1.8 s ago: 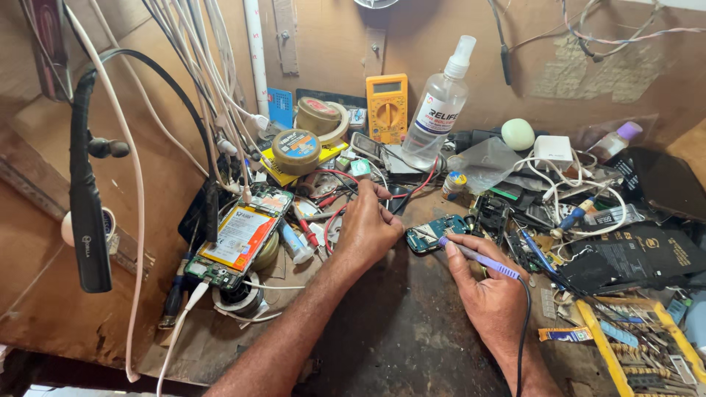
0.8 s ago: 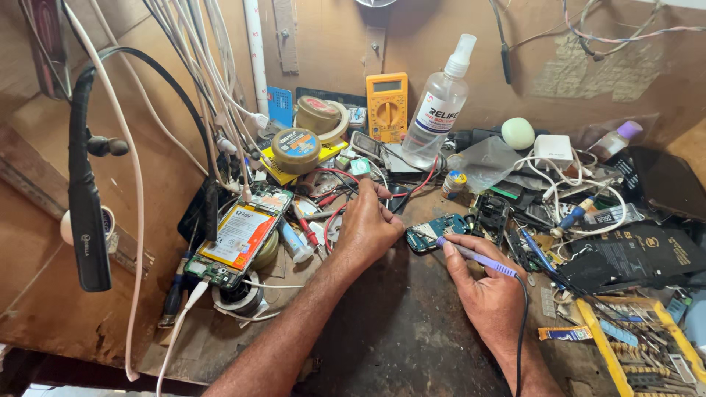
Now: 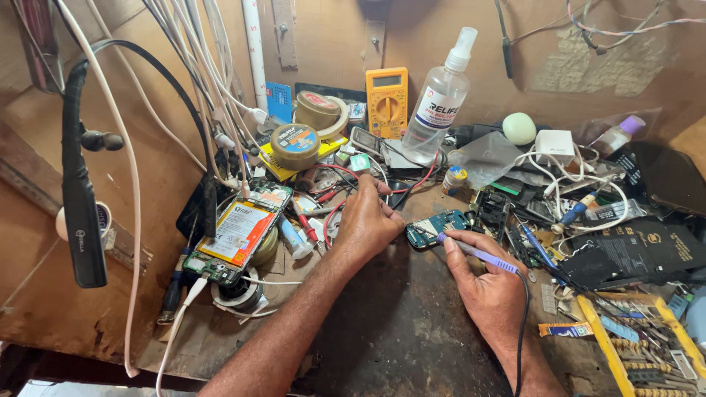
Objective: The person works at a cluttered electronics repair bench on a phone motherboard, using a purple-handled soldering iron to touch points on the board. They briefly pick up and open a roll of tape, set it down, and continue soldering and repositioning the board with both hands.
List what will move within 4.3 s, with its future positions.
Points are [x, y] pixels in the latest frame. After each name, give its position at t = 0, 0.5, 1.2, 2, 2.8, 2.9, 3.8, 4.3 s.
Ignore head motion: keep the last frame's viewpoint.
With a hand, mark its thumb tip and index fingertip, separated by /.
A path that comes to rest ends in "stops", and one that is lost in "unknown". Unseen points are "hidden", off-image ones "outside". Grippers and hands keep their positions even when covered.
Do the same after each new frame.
left hand: [394, 215]/[382, 191] [395, 215]/[382, 191] [395, 217]/[380, 192] [395, 217]/[379, 192] [395, 232]/[377, 210] stops

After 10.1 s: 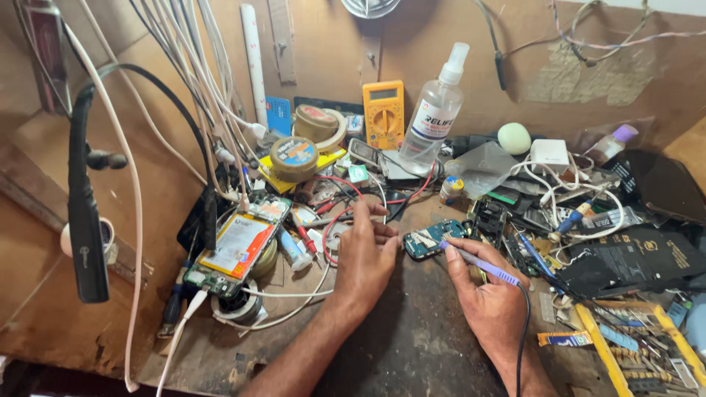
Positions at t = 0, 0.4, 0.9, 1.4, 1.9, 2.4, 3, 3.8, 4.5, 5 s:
purple-handled soldering iron: [475, 260] [476, 259] [476, 259] [476, 260] [476, 261] [478, 259] [482, 261] [471, 274] [464, 278] [468, 269]
left hand: [396, 237]/[379, 211] [400, 240]/[386, 211] [400, 240]/[387, 211] [400, 239]/[387, 213] [400, 237]/[380, 214] [398, 234]/[377, 214] [402, 265]/[374, 247] [401, 268]/[375, 260] [397, 264]/[370, 254] [406, 274]/[379, 258]
right hand: [451, 253]/[452, 239] [451, 252]/[453, 238] [451, 251]/[453, 237] [450, 251]/[452, 238] [450, 252]/[452, 238] [452, 250]/[453, 237] [456, 248]/[460, 235] [446, 267]/[440, 249] [439, 272]/[431, 257] [435, 269]/[433, 253]

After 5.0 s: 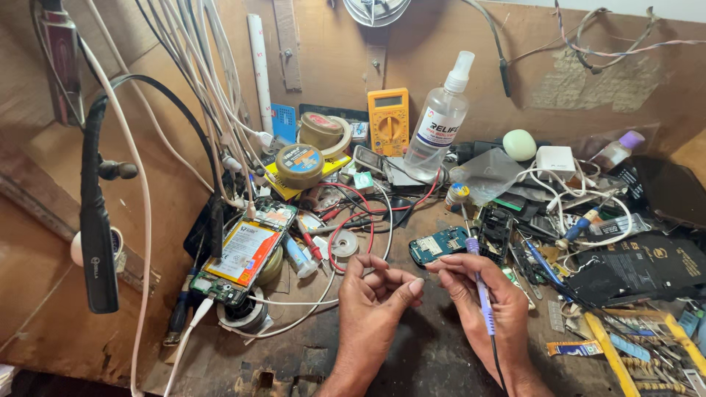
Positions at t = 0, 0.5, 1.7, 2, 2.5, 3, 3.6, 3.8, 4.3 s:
purple-handled soldering iron: [479, 278] [477, 280] [476, 279] [475, 280] [477, 277] [481, 275] [475, 277] [484, 273] [505, 274]
right hand: [445, 277]/[443, 261] [439, 284]/[444, 265] [438, 279]/[444, 269] [438, 280]/[443, 269] [441, 276]/[443, 266] [442, 275]/[454, 272] [436, 281]/[450, 277] [445, 272]/[459, 271] [468, 263]/[478, 262]

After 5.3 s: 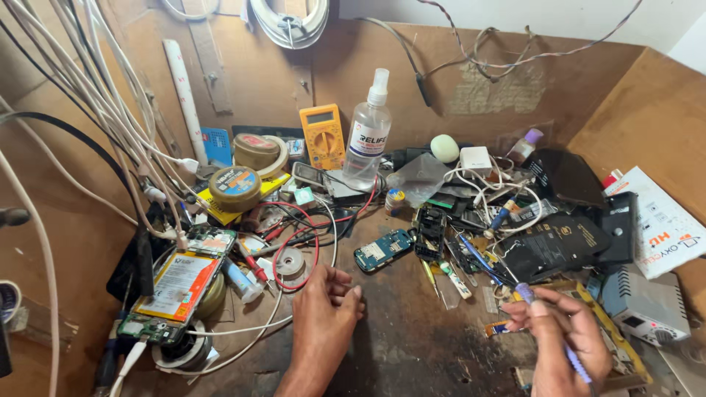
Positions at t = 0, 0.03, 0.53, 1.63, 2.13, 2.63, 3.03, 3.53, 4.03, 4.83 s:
purple-handled soldering iron: [550, 328] [548, 324] [463, 258] [437, 253] [437, 256] [442, 259] stops
left hand: [355, 290]/[347, 283] [354, 290]/[348, 283] [349, 287]/[344, 278] [327, 294]/[329, 275] [232, 314]/[225, 306] [235, 344]/[225, 347] [231, 360]/[230, 341] [237, 334]/[224, 336] [275, 282]/[260, 285] [298, 248]/[289, 256]
right hand: [541, 305]/[539, 290] [536, 303]/[534, 289] [442, 251]/[446, 233] [414, 245]/[421, 235] [414, 251]/[420, 240] [419, 252]/[427, 241] stops

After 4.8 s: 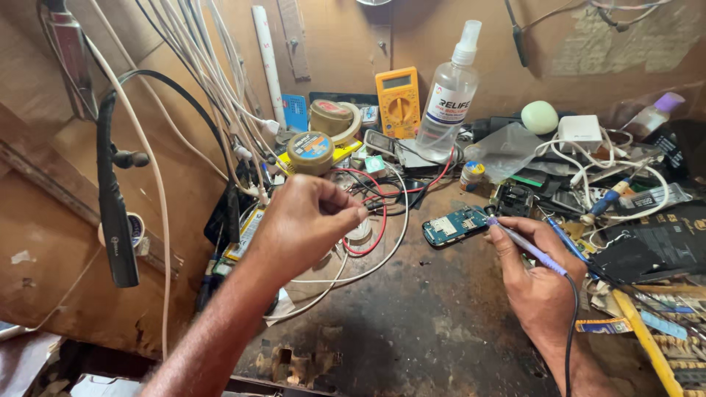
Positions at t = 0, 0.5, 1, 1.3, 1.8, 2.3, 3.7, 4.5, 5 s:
purple-handled soldering iron: [523, 244] [405, 259] [401, 247] [395, 243] [465, 198] [489, 208] [465, 241] [549, 261] [551, 300]
left hand: [358, 213]/[349, 221] [367, 243]/[366, 248] [351, 262]/[369, 264] [344, 261]/[354, 284] [327, 249]/[336, 264] [324, 174]/[279, 119] [434, 233]/[429, 230] [433, 269]/[428, 273] [436, 281]/[424, 284]
right hand: [496, 232]/[502, 220] [382, 259]/[374, 241] [369, 237]/[357, 236] [362, 234]/[348, 241] [426, 190]/[420, 191] [466, 205]/[464, 197] [455, 242]/[443, 231] [523, 233]/[505, 218] [518, 286]/[514, 270]

